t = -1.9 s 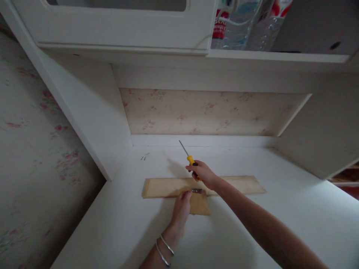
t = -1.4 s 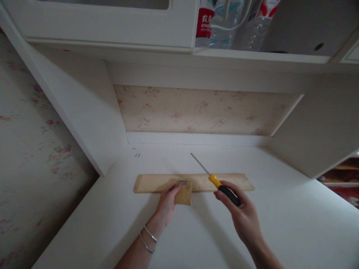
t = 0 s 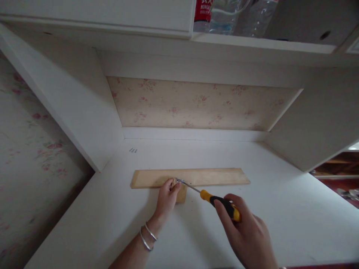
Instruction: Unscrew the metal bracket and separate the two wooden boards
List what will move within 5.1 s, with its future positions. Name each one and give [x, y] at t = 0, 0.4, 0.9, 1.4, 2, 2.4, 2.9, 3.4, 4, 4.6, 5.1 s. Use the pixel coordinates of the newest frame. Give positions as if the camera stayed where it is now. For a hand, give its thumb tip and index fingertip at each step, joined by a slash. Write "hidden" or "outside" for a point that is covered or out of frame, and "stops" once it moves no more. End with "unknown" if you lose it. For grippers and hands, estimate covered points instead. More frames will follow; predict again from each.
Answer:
yellow and black screwdriver: [206, 196] [205, 199] [200, 187] [198, 180] [195, 176] [195, 177] [196, 176] [197, 178] [192, 177] [191, 176] [186, 176]
right hand: [218, 206]/[222, 201] [214, 209]/[219, 203] [209, 193]/[211, 183] [205, 177]/[211, 172] [202, 171]/[198, 157] [201, 171]/[200, 155] [202, 165]/[205, 158] [203, 170]/[197, 164] [195, 169]/[195, 161] [197, 171]/[188, 165] [197, 177]/[191, 165]

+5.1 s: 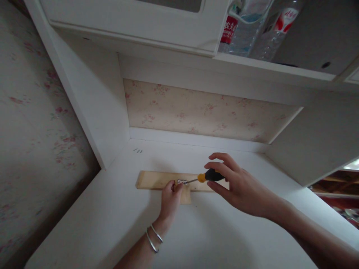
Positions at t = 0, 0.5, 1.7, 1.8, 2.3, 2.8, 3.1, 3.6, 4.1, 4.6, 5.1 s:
yellow and black screwdriver: [202, 178] [212, 186] [209, 183] [208, 183] [204, 176] [194, 166] [193, 165] [192, 165] [194, 165] stops
right hand: [212, 179]/[206, 168] [225, 182]/[224, 177] [220, 183]/[218, 179] [221, 184]/[215, 183] [208, 175]/[205, 166] [196, 162]/[199, 153] [194, 160]/[195, 152] [189, 154]/[198, 149] [191, 156]/[193, 150] [188, 156]/[197, 151] [192, 161]/[193, 151]

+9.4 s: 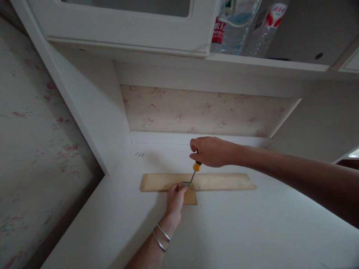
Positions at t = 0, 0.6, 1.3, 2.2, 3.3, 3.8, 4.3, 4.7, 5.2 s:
yellow and black screwdriver: [197, 167] [196, 166] [198, 165] [213, 192] [213, 201] [213, 206] [215, 199] [216, 199] [214, 202]
small wooden board: [190, 196] [190, 196] [186, 193] [173, 183] stops
metal hinge bracket: [186, 184] [186, 184] [181, 181] [177, 176] stops
left hand: [186, 187]/[185, 189] [186, 187]/[185, 190] [183, 184]/[180, 189] [178, 178]/[177, 185] [180, 179]/[180, 179] stops
right hand: [195, 157]/[194, 152] [195, 162]/[196, 156] [201, 159]/[200, 153] [228, 186]/[223, 187] [226, 209]/[221, 200] [219, 212]/[216, 212] [229, 207]/[224, 201] [230, 209]/[227, 199] [228, 205]/[223, 214]

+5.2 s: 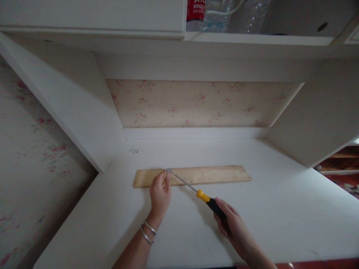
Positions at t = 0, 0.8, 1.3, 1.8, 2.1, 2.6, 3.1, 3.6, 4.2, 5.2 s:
right hand: [217, 199]/[212, 207] [218, 206]/[213, 196] [218, 206]/[214, 198] [213, 209]/[215, 197] [211, 206]/[212, 194] [214, 202]/[210, 201] [214, 203]/[213, 196] [224, 196]/[215, 194] [219, 195]/[215, 199] [214, 199]/[212, 196]

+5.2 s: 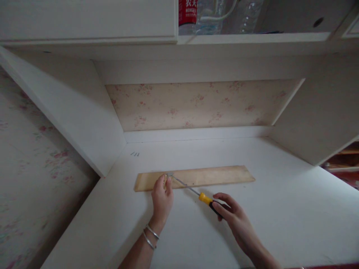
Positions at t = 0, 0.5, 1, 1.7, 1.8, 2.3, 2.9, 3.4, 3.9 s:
yellow and black screwdriver: [205, 199] [205, 196] [210, 195] [222, 191] [220, 192] [218, 197] [206, 199] [206, 203] [216, 202]
small wooden board: [165, 182] [164, 182] [165, 182] [187, 211] [186, 214] [182, 207] stops
metal hinge bracket: [170, 174] [169, 174] [168, 173] [190, 198] [190, 202] [189, 198] stops
small metal screw: hidden hidden hidden [188, 167] [187, 169] [184, 175] [165, 174] hidden hidden
left hand: [169, 179]/[168, 176] [169, 179]/[167, 175] [168, 179]/[168, 176] [188, 198]/[189, 188] [187, 200]/[190, 190] [184, 186]/[187, 189] [166, 175]/[169, 177] [137, 160]/[133, 164] [140, 156]/[137, 161]
right hand: [215, 201]/[214, 198] [217, 201]/[213, 200] [221, 206]/[221, 209] [233, 204]/[237, 196] [232, 205]/[236, 197] [229, 209]/[232, 201] [218, 213]/[223, 207] [218, 217]/[219, 205] [230, 212]/[229, 205]

